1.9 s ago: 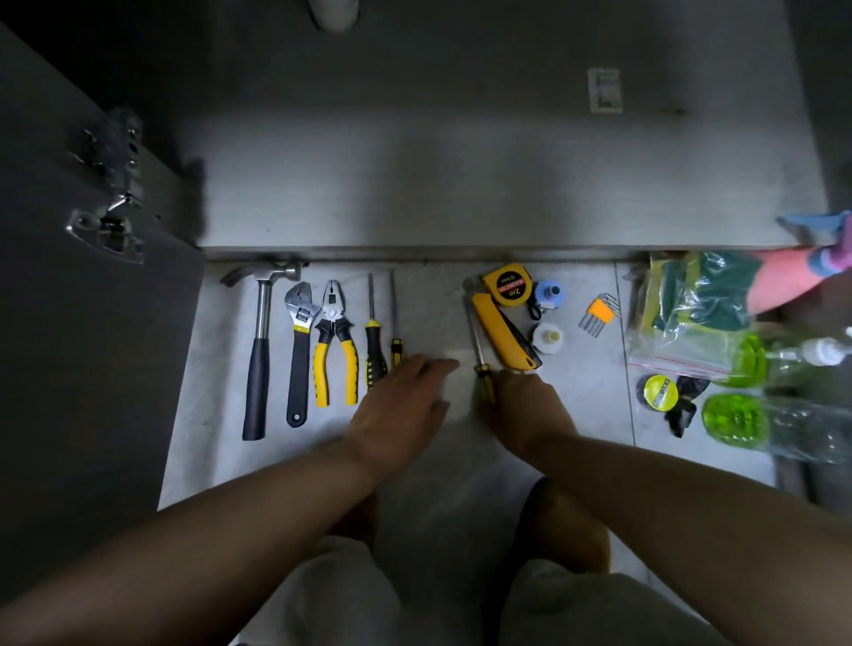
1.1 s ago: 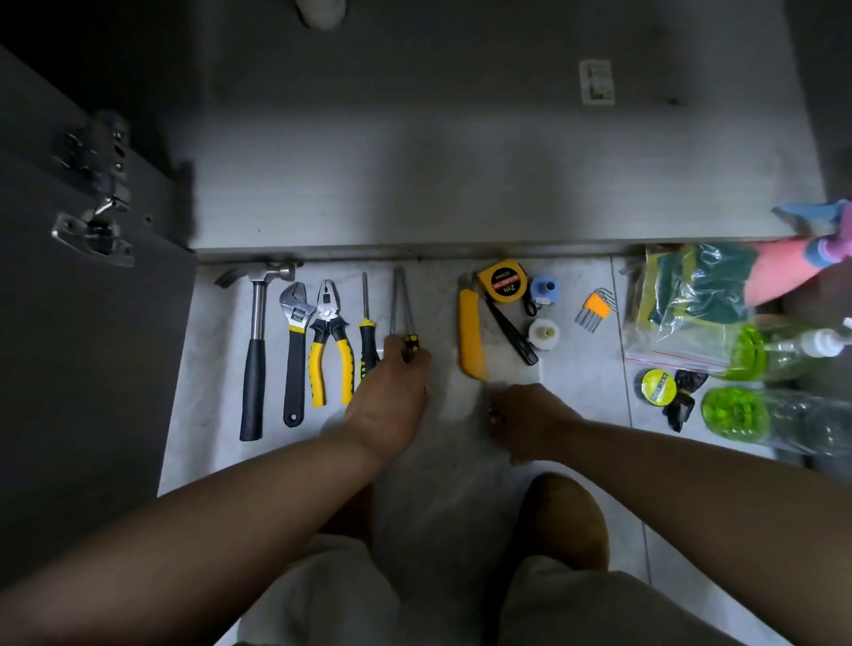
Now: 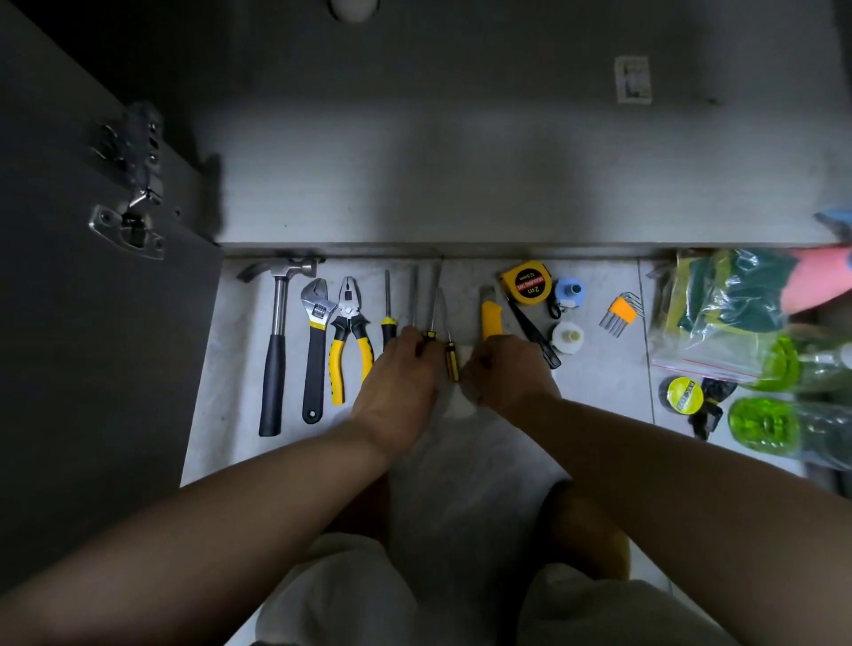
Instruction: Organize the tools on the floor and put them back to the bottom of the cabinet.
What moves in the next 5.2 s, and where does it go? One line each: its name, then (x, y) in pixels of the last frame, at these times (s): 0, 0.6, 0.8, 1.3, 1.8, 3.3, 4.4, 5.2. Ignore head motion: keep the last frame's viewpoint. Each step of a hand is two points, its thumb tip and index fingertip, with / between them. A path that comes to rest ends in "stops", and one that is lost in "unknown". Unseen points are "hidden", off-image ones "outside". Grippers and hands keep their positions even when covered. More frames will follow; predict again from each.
long thin yellow-handled screwdriver: (431, 329) (431, 328) (432, 328) (493, 311) stops
small yellow-handled screwdriver: (449, 337) (451, 336) (454, 337) (479, 355) stops
black tester pen: (534, 333) (534, 333) (534, 333) (545, 341) (558, 350) (614, 401) (523, 379) (523, 379)
yellow utility knife: (491, 324) (520, 338) (520, 338) (510, 320) (607, 405) (632, 383) (635, 401) (635, 401)
yellow tape measure: (527, 282) (527, 282) (527, 282) (527, 282) (527, 282) (535, 281) (499, 286) (498, 280)
hex key set in orange holder: (622, 312) (622, 312) (622, 312) (622, 312) (622, 312) (622, 312) (622, 312) (608, 323)
left hand: (427, 378)/(438, 349) (430, 378)/(444, 349) (431, 374)/(444, 351) (455, 357)/(457, 347) (502, 340)/(552, 323) (502, 326)/(544, 280) (473, 293)/(506, 255) (536, 313)/(547, 273)
right hand: (475, 369)/(479, 356) (457, 357)/(469, 356) (453, 348)/(463, 361) (516, 358)/(499, 318) (600, 429)/(610, 391) (593, 412)/(599, 399) (513, 376)/(524, 356) (604, 339)/(619, 287)

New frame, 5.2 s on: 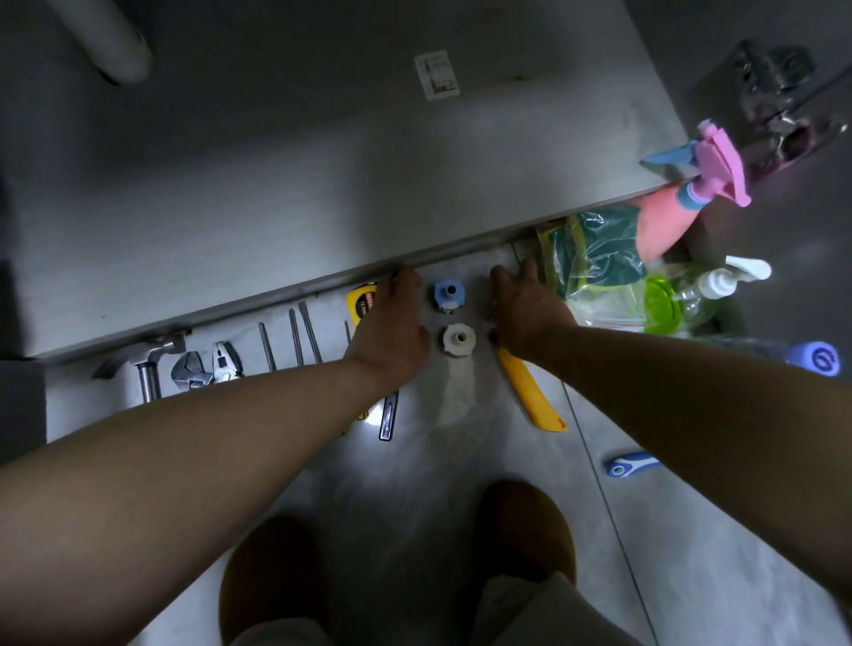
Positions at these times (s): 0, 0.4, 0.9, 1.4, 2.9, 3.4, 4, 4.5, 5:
claw hammer with black grip: (149, 386) (149, 386) (149, 386) (149, 386) (149, 386) (149, 386) (149, 386) (149, 386) (146, 428)
black tester pen: (389, 410) (389, 410) (389, 410) (389, 410) (389, 410) (396, 392) (435, 405) (416, 436) (406, 389)
yellow utility knife: (528, 389) (528, 389) (528, 389) (528, 389) (480, 388) (466, 373) (472, 367) (481, 411) (481, 411)
hex key set in orange holder: (497, 313) (491, 321) (434, 335) (427, 338) (439, 317) (429, 304) stops
blue plastic valve fitting: (449, 294) (449, 294) (452, 291) (479, 266) stops
left hand: (417, 325)/(418, 282) (418, 333)/(424, 306) (428, 323)/(432, 322) (418, 343)/(419, 318) (413, 317)/(436, 285) (398, 430)/(417, 377) (425, 437)/(431, 375) (265, 452)/(267, 439) (192, 444)/(162, 420)
right hand: (497, 329)/(498, 274) (503, 321)/(505, 298) (468, 307)/(466, 290) (500, 266)/(491, 249) (477, 406)/(486, 362) (464, 389)/(481, 339) (458, 421)/(472, 365) (510, 404)/(496, 361) (435, 400)/(433, 360)

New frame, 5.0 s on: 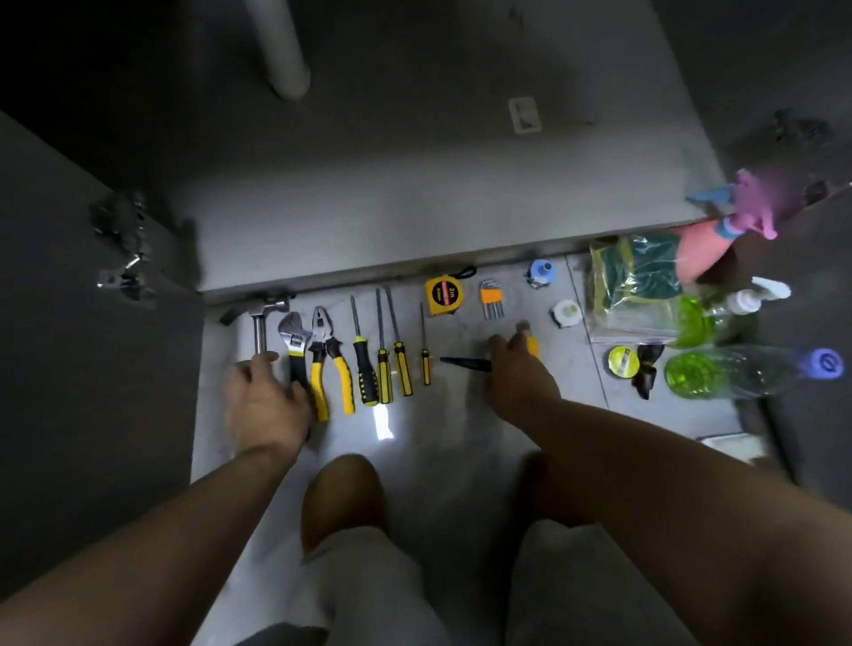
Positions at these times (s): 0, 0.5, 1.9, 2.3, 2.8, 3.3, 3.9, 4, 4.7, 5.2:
claw hammer with black grip: (261, 366) (263, 372) (533, 316) (492, 308) (497, 281) (648, 166) outside outside (227, 175) (210, 181)
adjustable wrench: (298, 373) (298, 373) (295, 390) (298, 369) (275, 400) (452, 166) outside outside (438, 154) (401, 206)
left hand: (299, 383)/(277, 361) (277, 401)/(254, 388) (311, 379)/(318, 375) (296, 382)/(286, 373) (281, 406)/(290, 413) (480, 181)/(502, 155) outside outside (238, 212)/(234, 183) (225, 208)/(211, 182)
right hand: (493, 376)/(493, 344) (470, 364)/(480, 356) (527, 306)/(509, 316) (486, 295)/(464, 309) (489, 264)/(463, 282) (662, 133)/(621, 152) unknown

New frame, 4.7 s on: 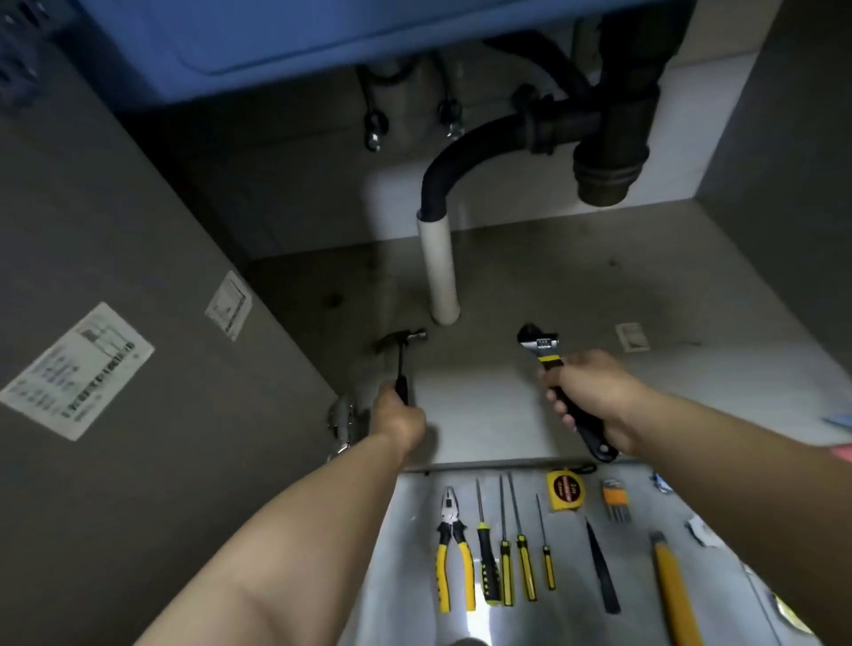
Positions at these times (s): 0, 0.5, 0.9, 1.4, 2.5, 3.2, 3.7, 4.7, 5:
claw hammer with black grip: (401, 382) (385, 383) stops
adjustable wrench: (566, 393) (535, 426) (526, 436) (511, 414) (409, 384) stops
yellow-handled pliers: (454, 545) (454, 545) (454, 545) (454, 545) (454, 545) (451, 540) (433, 560) (444, 389) (443, 390)
screwdriver with thick black and yellow grip: (486, 542) (486, 542) (486, 542) (486, 542) (486, 542) (486, 542) (476, 541) (508, 407) (504, 409)
left hand: (407, 412)/(405, 389) (394, 404)/(386, 384) (403, 422)/(386, 381) (519, 401)/(532, 409) (414, 403)/(410, 379) (476, 554)/(437, 540) (455, 584)/(426, 562) (460, 393)/(436, 397) (465, 412)/(430, 379)
right hand: (556, 382)/(545, 381) (519, 412)/(505, 410) (508, 428)/(493, 417) (537, 406)/(512, 394) (546, 422)/(524, 417) (518, 550)/(517, 562) (470, 576)/(483, 570) (499, 431)/(510, 448) (497, 431)/(504, 445)

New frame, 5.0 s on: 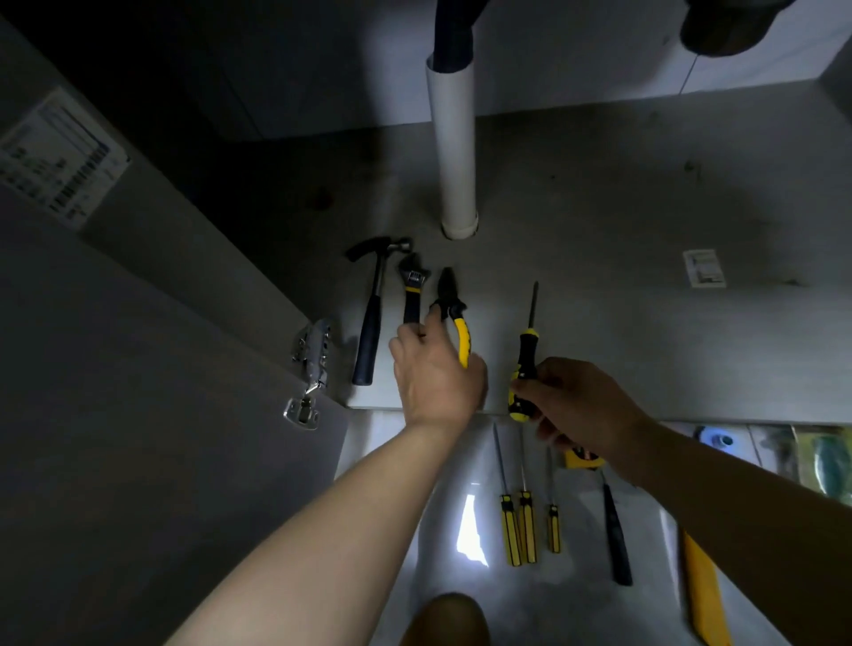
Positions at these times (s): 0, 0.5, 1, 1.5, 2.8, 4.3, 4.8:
adjustable wrench: (413, 309) (411, 310) (395, 306) (395, 306) (401, 315) stops
yellow-handled pliers: (450, 320) (447, 323) (447, 323) (447, 323) (448, 321) (431, 313) (431, 313)
screwdriver with thick black and yellow grip: (527, 352) (508, 332) (514, 332) (512, 332) (510, 333) (478, 314) (478, 314)
long thin yellow-handled screwdriver: (506, 494) (506, 494) (506, 494) (506, 494) (506, 494) (503, 492) (488, 497)
long thin yellow-handled screwdriver: (526, 491) (526, 491) (526, 491) (526, 491) (526, 491) (524, 492) (523, 516)
left hand: (475, 350)/(433, 305) (410, 324)/(412, 296) (389, 323)/(397, 309) (391, 326)/(396, 314) (480, 348)/(458, 303) (513, 529)/(495, 507) (490, 537)/(491, 520)
right hand: (515, 380)/(523, 397) (501, 362)/(508, 379) (503, 360)/(515, 375) (501, 360)/(512, 372) (496, 359)/(513, 370) (519, 536)/(535, 524) (531, 565)/(545, 567)

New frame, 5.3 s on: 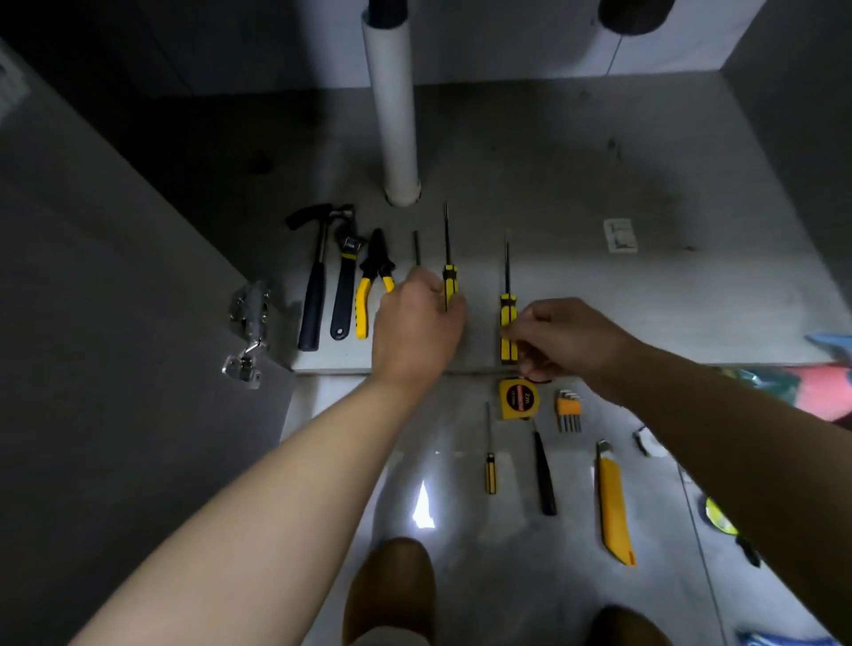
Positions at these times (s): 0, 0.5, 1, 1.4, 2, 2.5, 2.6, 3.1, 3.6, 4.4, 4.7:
screwdriver with thick black and yellow grip: (418, 260) (418, 260) (416, 279) (411, 279) stops
long thin yellow-handled screwdriver: (449, 264) (459, 278) (454, 278) (431, 277) (432, 276) (431, 276) (430, 275) (429, 276) (437, 272) stops
long thin yellow-handled screwdriver: (507, 296) (480, 282) (470, 280) (447, 272) (456, 275) (462, 275) (460, 274) stops
small yellow-handled screwdriver: (490, 449) (490, 449) (490, 449) (490, 449) (490, 449) (490, 449) (490, 449) (490, 449) (490, 439) (500, 320) (488, 262)
black tester pen: (543, 472) (543, 472) (543, 472) (543, 472) (543, 472) (543, 472) (543, 472) (543, 472) (543, 467) (534, 426) (545, 300)
left hand: (456, 295)/(445, 302) (450, 300)/(442, 290) (423, 332)/(425, 290) (421, 334)/(422, 282) (425, 328)/(424, 283) (442, 331)/(439, 287) (439, 330)/(439, 288) (433, 335)/(437, 289) (503, 474)/(512, 438) (504, 366)/(506, 336) (482, 304)/(486, 280)
right hand: (502, 331)/(508, 344) (480, 309)/(491, 316) (468, 337)/(453, 295) (458, 327)/(431, 291) (464, 331)/(450, 299) (466, 334)/(454, 298) (466, 331)/(452, 304) (466, 330)/(450, 299) (540, 449)/(545, 447) (522, 438)/(523, 441) (528, 322)/(536, 327)

